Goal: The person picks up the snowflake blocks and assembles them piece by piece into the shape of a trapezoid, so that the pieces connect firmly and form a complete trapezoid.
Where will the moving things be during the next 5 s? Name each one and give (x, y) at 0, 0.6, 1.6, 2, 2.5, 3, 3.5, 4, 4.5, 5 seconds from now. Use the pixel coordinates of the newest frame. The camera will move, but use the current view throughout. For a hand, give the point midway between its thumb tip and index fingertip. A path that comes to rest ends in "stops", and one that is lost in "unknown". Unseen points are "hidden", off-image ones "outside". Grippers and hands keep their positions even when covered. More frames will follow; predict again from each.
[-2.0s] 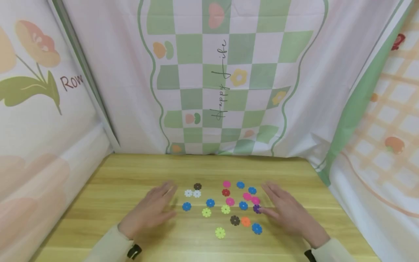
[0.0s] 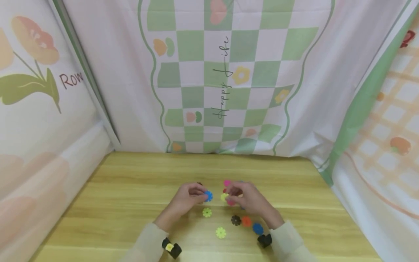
blue snowflake block: (208, 196) (210, 199) (212, 204) (190, 190) (174, 186) (176, 184) (189, 190) (193, 190) stops
yellow snowflake block: (225, 196) (221, 197) (217, 203) (196, 188) (179, 184) (182, 183) (197, 189) (200, 190) stops
blue snowflake block: (187, 206) (187, 206) (187, 206) (187, 206) (187, 206) (191, 204) (207, 189) stops
left hand: (217, 194) (217, 197) (220, 203) (198, 189) (182, 184) (184, 183) (198, 188) (201, 189) stops
right hand: (234, 197) (231, 198) (227, 203) (218, 199) (196, 204) (201, 203) (217, 189) stops

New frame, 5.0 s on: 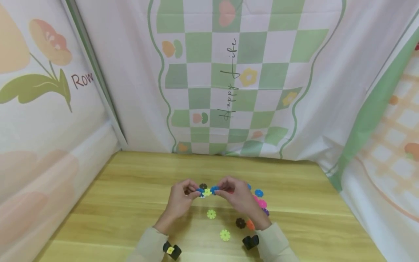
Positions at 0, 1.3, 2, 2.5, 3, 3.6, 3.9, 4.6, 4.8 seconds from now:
blue snowflake block: (201, 192) (180, 181) (182, 182) (187, 185) (191, 185) (192, 187) (194, 190) (182, 185) (182, 185)
yellow snowflake block: (208, 192) (185, 179) (188, 181) (193, 185) (197, 186) (199, 188) (200, 189) (188, 184) (188, 184)
blue snowflake block: (214, 190) (192, 177) (194, 179) (201, 183) (205, 186) (206, 188) (207, 188) (195, 182) (194, 182)
white snowflake block: hidden (192, 194) (200, 189) (212, 183) (213, 187) (213, 189) (213, 189) (202, 182) (201, 182)
left hand: (209, 192) (187, 180) (189, 182) (195, 184) (200, 185) (201, 187) (202, 189) (190, 184) (189, 184)
right hand: (224, 190) (203, 194) (210, 187) (223, 180) (224, 184) (224, 187) (223, 187) (212, 188) (212, 189)

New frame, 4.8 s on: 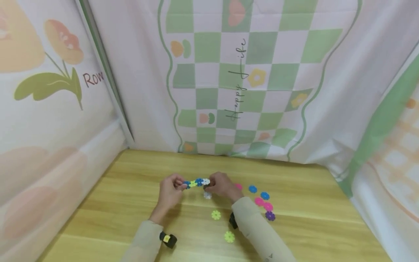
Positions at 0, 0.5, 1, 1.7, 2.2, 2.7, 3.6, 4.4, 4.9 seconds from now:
blue snowflake block: (187, 185) (189, 186) (193, 187) (198, 188) (197, 190) (201, 193) (202, 213) (192, 219) (194, 218)
yellow snowflake block: (193, 183) (194, 185) (200, 187) (204, 188) (203, 190) (207, 193) (207, 208) (194, 211) (195, 210)
blue snowflake block: (200, 182) (201, 183) (207, 185) (211, 187) (211, 189) (214, 191) (211, 202) (195, 203) (196, 203)
white snowflake block: (206, 182) (208, 183) (213, 185) (217, 187) (217, 190) (220, 190) (216, 197) (196, 196) (197, 196)
brown snowflake block: (208, 187) (213, 190) (224, 185) (224, 186) (223, 190) (226, 189) (219, 191) (198, 190) (198, 189)
left hand: (195, 184) (196, 185) (201, 187) (206, 188) (205, 190) (208, 193) (213, 189) (205, 188) (206, 188)
right hand: (217, 189) (223, 190) (234, 185) (235, 186) (234, 189) (236, 188) (229, 190) (215, 192) (217, 195)

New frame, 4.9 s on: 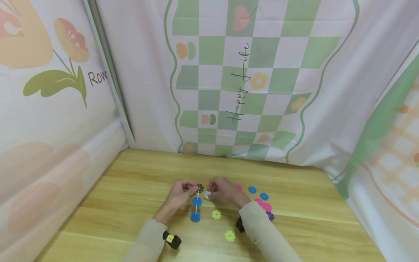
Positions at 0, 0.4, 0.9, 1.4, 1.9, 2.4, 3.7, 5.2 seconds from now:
blue snowflake block: (195, 217) (199, 218) (204, 223) (203, 226) (201, 219) (202, 217) (204, 211) (209, 243)
yellow snowflake block: (196, 210) (200, 211) (205, 215) (203, 218) (202, 212) (203, 210) (205, 206) (208, 234)
blue snowflake block: (197, 202) (201, 203) (206, 207) (205, 210) (202, 205) (203, 204) (207, 202) (208, 225)
white snowflake block: (198, 195) (201, 196) (206, 198) (205, 202) (203, 198) (204, 197) (208, 197) (207, 216)
brown snowflake block: (200, 188) (203, 188) (208, 191) (207, 194) (204, 191) (205, 190) (210, 191) (206, 208)
white snowflake block: (208, 195) (212, 183) (213, 187) (212, 190) (209, 187) (210, 186) (215, 189) (210, 203)
yellow snowflake block: (217, 215) (217, 215) (217, 215) (217, 215) (217, 215) (216, 215) (221, 185) (215, 197)
left hand: (207, 187) (209, 187) (215, 191) (214, 195) (211, 191) (212, 190) (217, 191) (222, 195)
right hand: (217, 195) (222, 183) (223, 186) (220, 190) (226, 200) (224, 216) (232, 185) (233, 199)

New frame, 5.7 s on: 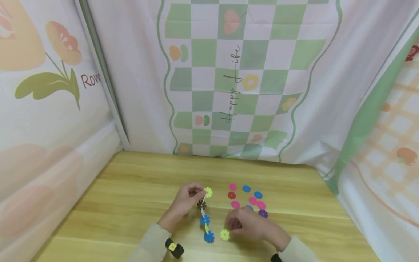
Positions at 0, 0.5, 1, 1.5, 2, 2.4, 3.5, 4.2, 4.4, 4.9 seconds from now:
blue snowflake block: (209, 237) (210, 237) (210, 239) (210, 242) (209, 247) (211, 242) stops
yellow snowflake block: (207, 229) (208, 229) (208, 231) (208, 233) (207, 237) (208, 234) stops
blue snowflake block: (205, 220) (206, 221) (206, 222) (206, 224) stops
yellow snowflake block: (225, 234) (224, 237) (221, 194) (214, 189) (211, 194) stops
brown snowflake block: (240, 223) (240, 223) (240, 223) (240, 223) (240, 223) (240, 223) (239, 223) (217, 184) (216, 184) (213, 186)
right hand: (235, 232) (233, 237) (232, 195) (225, 187) (221, 192) (222, 190) (246, 222) (226, 181) (225, 182) (221, 184)

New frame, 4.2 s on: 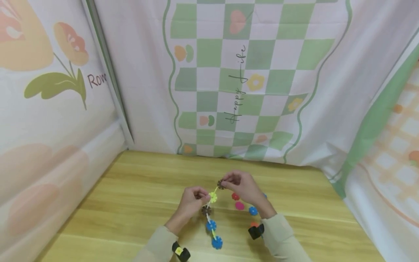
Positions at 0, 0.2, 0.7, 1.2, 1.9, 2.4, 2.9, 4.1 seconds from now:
blue snowflake block: (217, 242) (217, 243) (216, 244) (224, 255) (241, 234) stops
yellow snowflake block: (214, 234) (214, 235) (213, 236) (219, 247) (234, 230) stops
blue snowflake block: (211, 226) (211, 226) (209, 227) (214, 239) (227, 225) stops
white snowflake block: (208, 218) (208, 218) (207, 219) (210, 231) (221, 222) stops
brown snowflake block: (206, 210) (206, 211) (205, 211) (206, 224) (215, 217) stops
white snowflake block: (209, 204) (209, 204) (207, 205) (208, 216) (213, 211) stops
yellow snowflake block: (213, 197) (213, 198) (212, 199) (210, 209) (212, 203) stops
yellow snowflake block: (216, 190) (216, 190) (215, 192) (211, 201) (210, 196) (210, 197) stops
brown snowflake block: (221, 185) (220, 185) (218, 187) (215, 196) (209, 190) (210, 190) (207, 191) (206, 192)
pink snowflake block: (240, 206) (240, 206) (240, 206) (240, 206) (239, 206) (233, 204) (220, 196) (214, 196)
right hand: (230, 182) (229, 183) (226, 185) (221, 191) (247, 207) (242, 201) (228, 193) (222, 194)

